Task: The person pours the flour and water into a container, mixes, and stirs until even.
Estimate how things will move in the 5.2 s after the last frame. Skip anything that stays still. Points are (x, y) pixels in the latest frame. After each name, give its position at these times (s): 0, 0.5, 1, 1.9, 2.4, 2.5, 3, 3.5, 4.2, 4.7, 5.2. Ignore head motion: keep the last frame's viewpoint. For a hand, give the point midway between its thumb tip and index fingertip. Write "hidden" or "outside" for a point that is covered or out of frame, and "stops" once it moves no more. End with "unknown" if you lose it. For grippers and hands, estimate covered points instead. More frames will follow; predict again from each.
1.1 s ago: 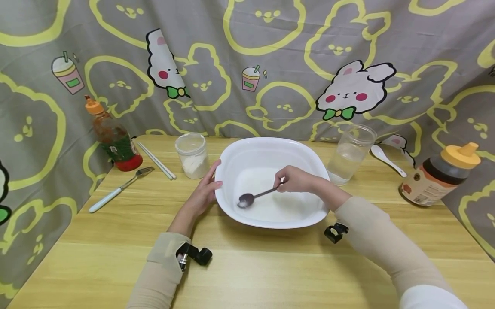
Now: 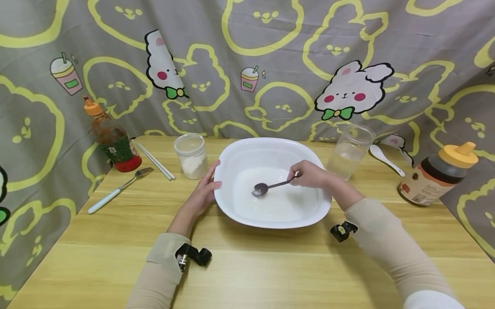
dark long-handled spoon: (277, 185) (305, 191) (287, 172) (301, 173) (267, 178) (266, 183) (297, 185) (276, 182) (305, 188) (290, 170) (260, 186)
right hand: (293, 183) (320, 182) (302, 172) (315, 170) (281, 178) (281, 182) (312, 180) (292, 181) (321, 182) (303, 171) (274, 187)

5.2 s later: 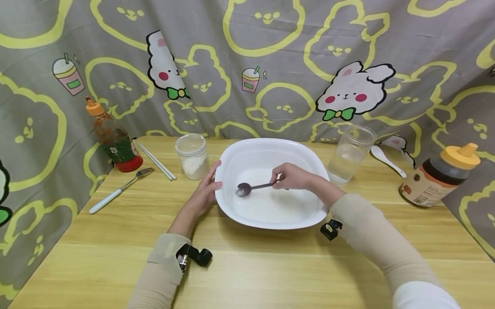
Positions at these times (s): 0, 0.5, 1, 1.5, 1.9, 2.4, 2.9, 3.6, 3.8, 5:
dark long-handled spoon: (261, 186) (290, 203) (309, 177) (278, 169) (259, 183) (285, 206) (310, 177) (264, 180) (259, 191) (285, 173)
right hand: (274, 188) (306, 196) (323, 173) (289, 171) (272, 184) (301, 198) (324, 173) (276, 183) (273, 192) (298, 175)

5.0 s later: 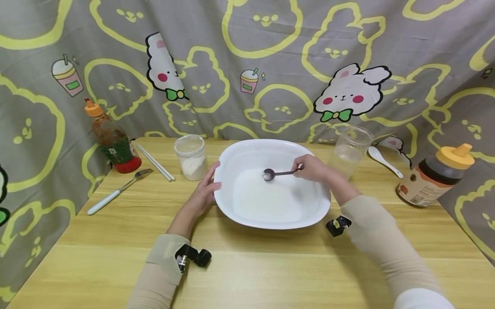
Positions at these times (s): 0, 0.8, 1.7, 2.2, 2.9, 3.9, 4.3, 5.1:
dark long-handled spoon: (283, 173) (294, 205) (270, 183) (282, 204) (296, 169) (299, 197) (310, 183) (267, 176)
right hand: (296, 175) (309, 197) (286, 183) (298, 197) (309, 166) (314, 190) (326, 176) (282, 177)

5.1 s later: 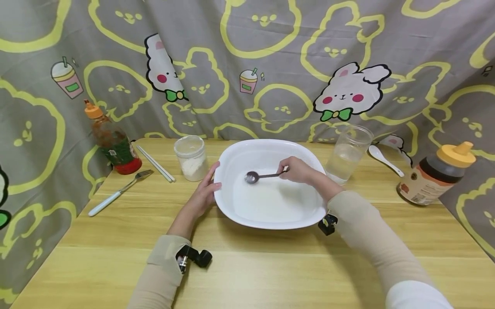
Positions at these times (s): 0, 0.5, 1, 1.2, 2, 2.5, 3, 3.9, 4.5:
dark long-handled spoon: (267, 176) (278, 206) (312, 190) (310, 183) (279, 187) (296, 176) (273, 190) (264, 180) (265, 207)
right hand: (282, 177) (293, 199) (326, 182) (326, 176) (296, 184) (309, 176) (290, 187) (280, 181) (281, 203)

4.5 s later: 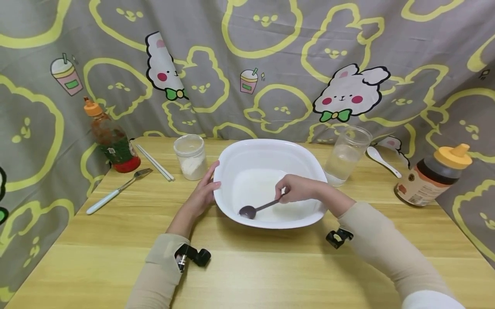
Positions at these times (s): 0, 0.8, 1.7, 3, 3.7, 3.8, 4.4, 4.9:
dark long-handled spoon: (265, 206) (299, 179) (279, 200) (296, 196) (276, 176) (271, 178) (301, 190) (289, 181)
right hand: (281, 202) (314, 178) (296, 195) (313, 190) (292, 176) (286, 179) (317, 186) (305, 179)

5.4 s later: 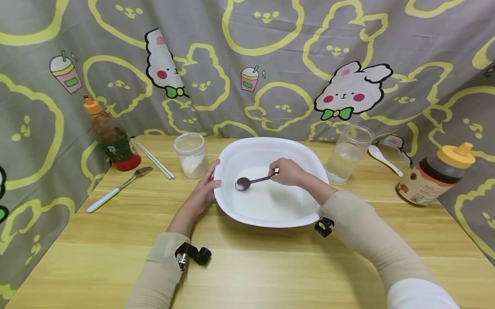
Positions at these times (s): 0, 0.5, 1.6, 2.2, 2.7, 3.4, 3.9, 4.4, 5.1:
dark long-handled spoon: (258, 180) (281, 175) (270, 172) (274, 199) (301, 173) (257, 192) (294, 204) (307, 176) (269, 181)
right hand: (273, 179) (297, 175) (284, 172) (290, 192) (315, 170) (272, 194) (310, 196) (321, 172) (284, 181)

